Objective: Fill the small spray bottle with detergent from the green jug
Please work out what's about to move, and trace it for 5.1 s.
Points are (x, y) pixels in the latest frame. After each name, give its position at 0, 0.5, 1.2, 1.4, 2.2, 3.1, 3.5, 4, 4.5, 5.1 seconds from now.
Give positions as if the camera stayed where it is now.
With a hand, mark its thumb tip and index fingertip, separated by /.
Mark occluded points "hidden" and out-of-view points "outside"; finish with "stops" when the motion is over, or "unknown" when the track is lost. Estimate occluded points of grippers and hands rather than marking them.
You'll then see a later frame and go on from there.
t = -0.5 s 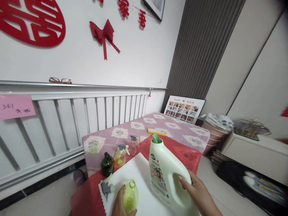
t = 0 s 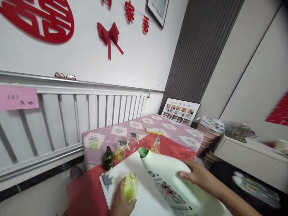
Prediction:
right hand: (176, 172)/(176, 171) (173, 174)/(178, 177) (167, 172)/(175, 174) (166, 171)/(175, 173) (165, 169)/(173, 169) stops

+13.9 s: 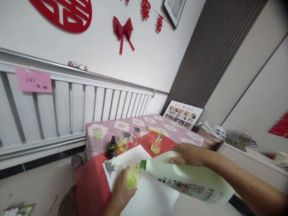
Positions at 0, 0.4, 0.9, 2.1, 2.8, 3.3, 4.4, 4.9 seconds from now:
pale green detergent jug: (185, 176) (185, 176) (185, 177) (186, 177) (185, 177) (185, 177) (185, 180) (167, 164)
right hand: (170, 160)/(178, 161) (171, 160)/(178, 161) (171, 161)/(178, 160) (170, 160)/(177, 161) (171, 161)/(178, 161) (171, 161)/(178, 161) (172, 163)/(178, 164) (170, 153)/(172, 156)

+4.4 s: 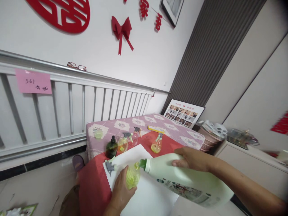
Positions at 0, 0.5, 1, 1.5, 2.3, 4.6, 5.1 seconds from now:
pale green detergent jug: (184, 179) (168, 163) (156, 162) stops
grey trigger spray head with tube: (110, 167) (110, 167) (110, 167) (110, 167) (112, 167) (138, 195) hidden
left hand: (132, 188)/(126, 167) (132, 186)/(126, 167) (131, 190)/(123, 168) (128, 181)/(121, 166) (112, 172)/(113, 164) unknown
right hand: (172, 162)/(178, 164) (170, 152)/(172, 155) (161, 165)/(161, 164) (161, 165)/(161, 163) (162, 165)/(161, 163) (149, 194)/(143, 189) unknown

